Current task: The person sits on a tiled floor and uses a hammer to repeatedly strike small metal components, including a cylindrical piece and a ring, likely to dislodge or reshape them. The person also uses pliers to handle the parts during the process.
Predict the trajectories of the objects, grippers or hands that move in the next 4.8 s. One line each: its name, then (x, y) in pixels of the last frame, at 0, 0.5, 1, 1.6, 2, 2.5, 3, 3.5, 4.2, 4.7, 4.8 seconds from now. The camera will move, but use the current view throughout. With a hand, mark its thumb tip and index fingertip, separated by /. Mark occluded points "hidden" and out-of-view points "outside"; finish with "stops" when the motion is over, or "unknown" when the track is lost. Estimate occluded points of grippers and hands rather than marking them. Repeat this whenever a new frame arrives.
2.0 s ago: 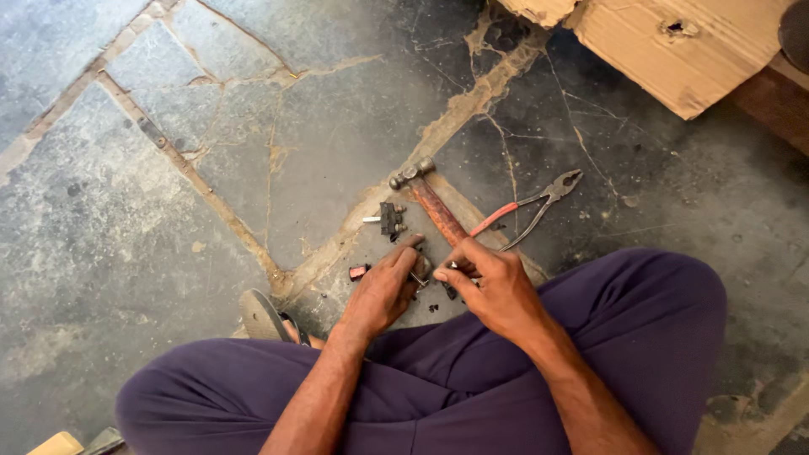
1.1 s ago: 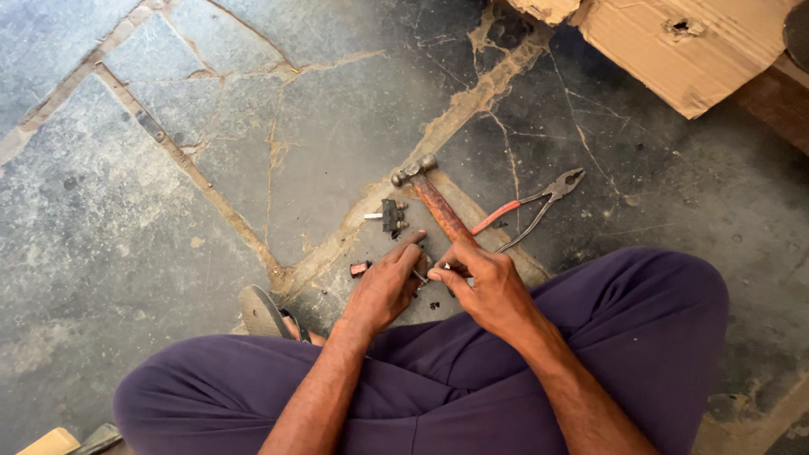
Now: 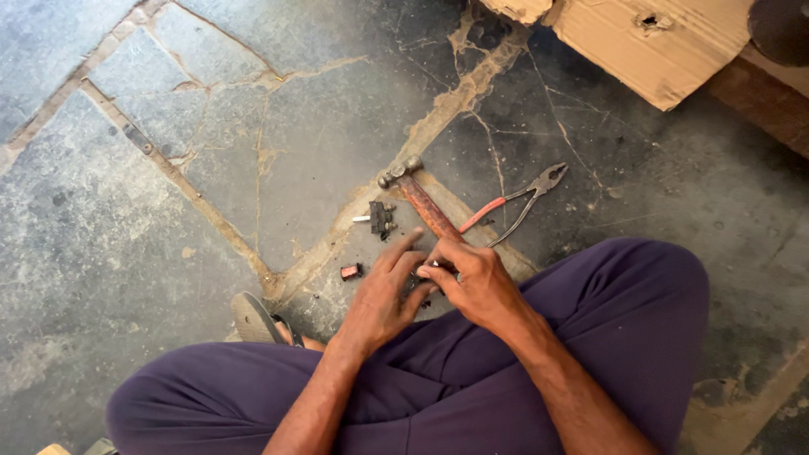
ball-peen hammer with wooden handle: (427, 209) (427, 209) (421, 209) (429, 199) (478, 190) (476, 297) (539, 318) (497, 281) (496, 280) (493, 284) (485, 295)
thin T-headed metal punch: (435, 264) (418, 257) (403, 259) (403, 260) (418, 267) (424, 267) (424, 263) (391, 250) (399, 256) (421, 265) (424, 264)
left hand: (431, 289)/(425, 259) (419, 276)/(418, 262) (412, 275)/(410, 267) (411, 276)/(412, 266) (409, 284)/(415, 266) (408, 283)/(420, 265) (420, 280)/(420, 266) (404, 268)/(404, 261) (406, 275)/(400, 270) (420, 278)/(414, 271) (416, 279)/(417, 269)
right hand: (423, 270)/(434, 263) (444, 231)/(443, 225) (441, 248)/(441, 213) (441, 232)/(453, 200) (476, 254)/(488, 212) (484, 356)/(508, 289) (520, 355)/(572, 285) (495, 332)/(517, 273) (497, 331)/(516, 276) (493, 338)/(514, 278) (490, 350)/(512, 289)

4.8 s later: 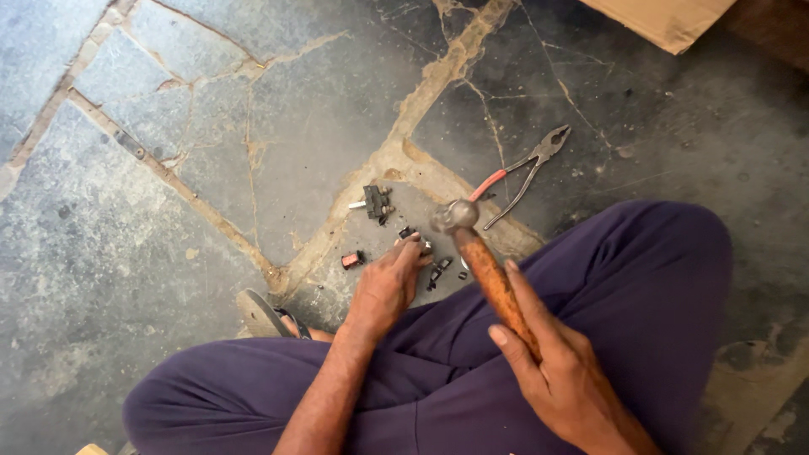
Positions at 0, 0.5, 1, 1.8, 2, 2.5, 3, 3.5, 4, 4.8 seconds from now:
ball-peen hammer with wooden handle: (488, 274) (462, 274) (496, 266) (488, 273) (486, 272) (485, 250) (485, 219) (472, 221) (470, 225) (450, 279)
thin T-headed metal punch: (426, 245) (405, 239) (384, 233) (388, 240) (393, 242) (365, 254) (398, 242) (405, 242) (405, 240) hidden
left hand: (419, 262)/(419, 252) (417, 264)/(420, 249) (397, 252)/(398, 246) (404, 257)/(403, 254) (407, 257)/(403, 252) (374, 260)/(372, 254) (400, 261)/(393, 254) (400, 261)/(401, 253) (403, 257)/(403, 251) (406, 263)/(411, 250)
right hand: (496, 331)/(516, 265) (480, 336)/(486, 263) (499, 328)/(523, 262) (493, 329)/(512, 266) (492, 330)/(511, 266) (471, 292)/(485, 243) (466, 249)/(475, 216) (459, 251)/(466, 215) (460, 262)/(466, 221) (480, 333)/(467, 264)

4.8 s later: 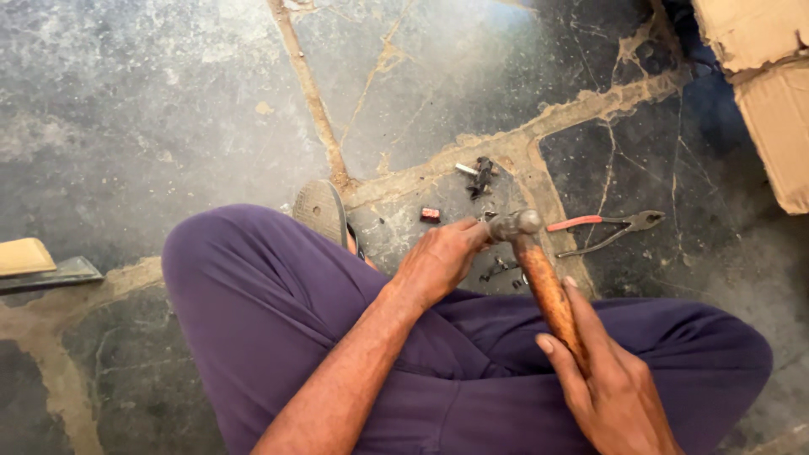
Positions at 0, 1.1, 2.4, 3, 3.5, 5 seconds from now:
ball-peen hammer with wooden handle: (544, 284) (545, 291) (579, 294) (705, 308) (572, 298) (578, 296)
thin T-headed metal punch: hidden hidden (499, 236) (504, 237) (496, 234) (491, 216)
right hand: (545, 343)/(573, 281) (545, 343)/(574, 289) (579, 350)/(613, 294) (636, 374)/(697, 316) (572, 352)/(605, 298) (573, 347)/(611, 290)

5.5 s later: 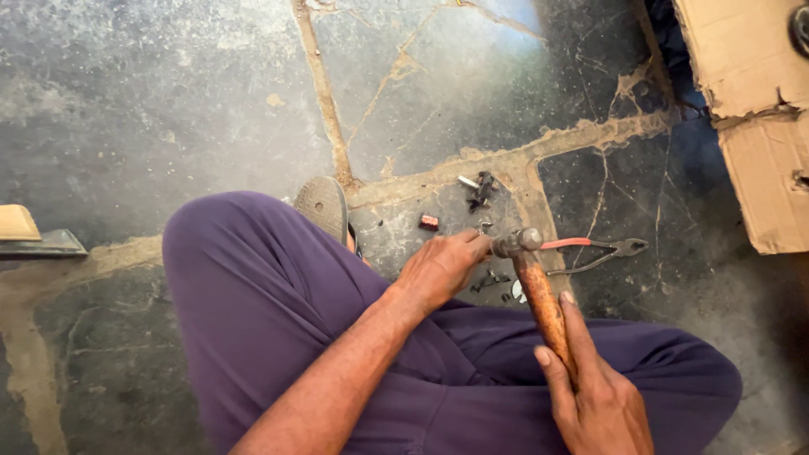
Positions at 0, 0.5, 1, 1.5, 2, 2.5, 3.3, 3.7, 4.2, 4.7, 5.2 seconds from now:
ball-peen hammer with wooden handle: (537, 296) (558, 308) (642, 326) (696, 338) (670, 332) (643, 317) (553, 294) (694, 315) (594, 302) (573, 200) (542, 213)
thin T-headed metal punch: (490, 237) (493, 245) (496, 245) (497, 246) (496, 245) (496, 238) (498, 245) (498, 246) (497, 245) (458, 203) (480, 251)
left hand: (483, 257)/(485, 249) (481, 259)/(487, 251) (483, 260)/(484, 253) (480, 259)/(485, 252) (482, 259)/(485, 251) (476, 252)/(485, 244) (485, 259)/(486, 251) (483, 262)/(489, 251) (479, 255)/(487, 245) (459, 228)/(453, 220) (449, 258)/(480, 244)
right hand: (544, 351)/(574, 299) (553, 358)/(591, 300) (615, 371)/(686, 322) (589, 371)/(645, 317) (615, 373)/(678, 318) (617, 376)/(684, 330) (549, 350)/(585, 290) (618, 382)/(685, 339) (583, 352)/(629, 297) (560, 232)/(590, 194) (532, 247)/(550, 214)

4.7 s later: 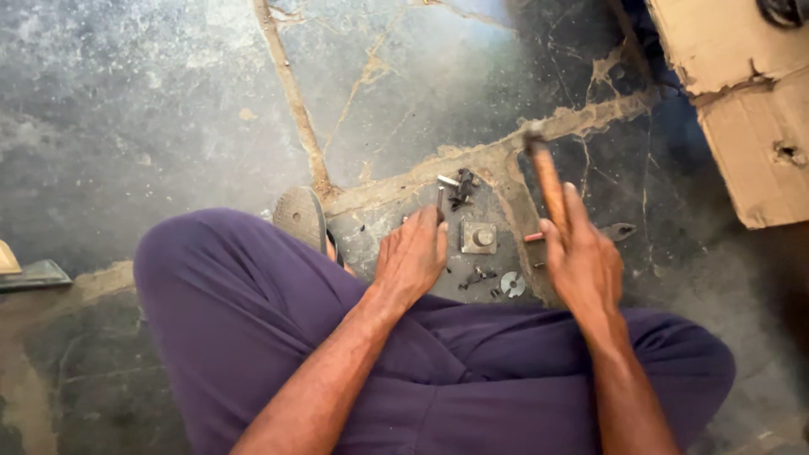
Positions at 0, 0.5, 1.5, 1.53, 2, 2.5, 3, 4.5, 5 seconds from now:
ball-peen hammer with wooden handle: (550, 190) (524, 205) (538, 211) (538, 211) (538, 211) (538, 211) (538, 211) (534, 248) (536, 245)
thin T-headed metal punch: (440, 202) (467, 248) (439, 216) (439, 217) (431, 221) (409, 213) (406, 203) hidden hidden
metal cylinder with square flange: (479, 238) (479, 238) (484, 220) (483, 221) (466, 196) (438, 170) (441, 175) (442, 238) (445, 238)
small shiny metal ring: hidden hidden (437, 262) (437, 262) (437, 262) (434, 266) hidden (483, 225) (483, 225)
left hand: (442, 227)/(436, 220) (436, 257)/(466, 241) (454, 203)/(464, 210) (454, 201)/(465, 209) (442, 187)/(456, 194) (416, 169)/(428, 174) (421, 175)/(427, 179) (441, 231)/(421, 230) (440, 231)/(423, 231)
right hand: (544, 223)/(571, 182) (520, 239)/(535, 205) (503, 240)/(508, 215) (503, 241)/(507, 216) (492, 245)/(495, 223) (434, 276)/(437, 258) (498, 249)/(500, 236) (540, 269)/(545, 242) (539, 264)/(552, 233)

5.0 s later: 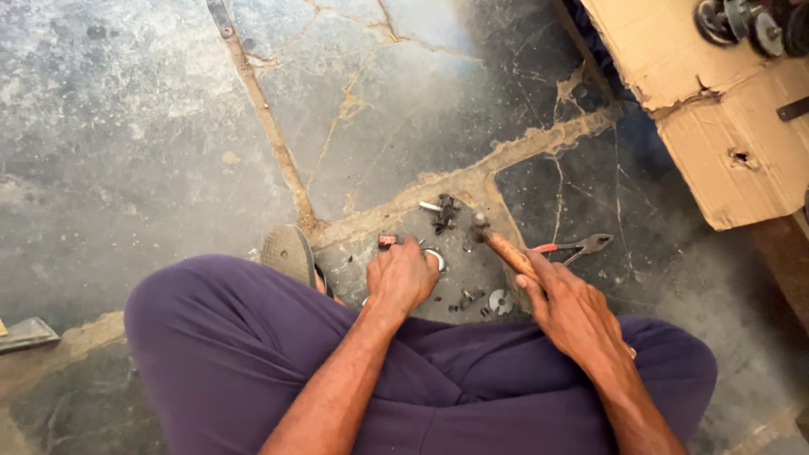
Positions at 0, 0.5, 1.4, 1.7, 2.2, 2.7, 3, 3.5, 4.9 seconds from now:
ball-peen hammer with wooden handle: (520, 262) (516, 263) (524, 229) (521, 235) (521, 231) (521, 231) (521, 231) (521, 231) (587, 218)
thin T-headed metal punch: hidden hidden (427, 249) (431, 260) (431, 260) (428, 249) (428, 229) (449, 247) (463, 266)
metal cylinder with square flange: (432, 260) (433, 259) (451, 264) (455, 268) (453, 267) (454, 263) (472, 260) stops
left hand: (427, 254)/(411, 255) (428, 255)/(409, 251) (431, 271)/(430, 257) (421, 280)/(429, 266) (420, 277)/(425, 263) (431, 280)/(425, 256) (426, 234)/(432, 238) (460, 254)/(463, 247) (453, 270)/(459, 257)
right hand: (525, 280)/(534, 248) (521, 280)/(528, 248) (524, 247)/(534, 213) (518, 254)/(533, 223) (506, 262)/(521, 224) (497, 263)/(509, 231) (506, 248)/(529, 217) (502, 248)/(518, 217) (572, 239)/(597, 208)

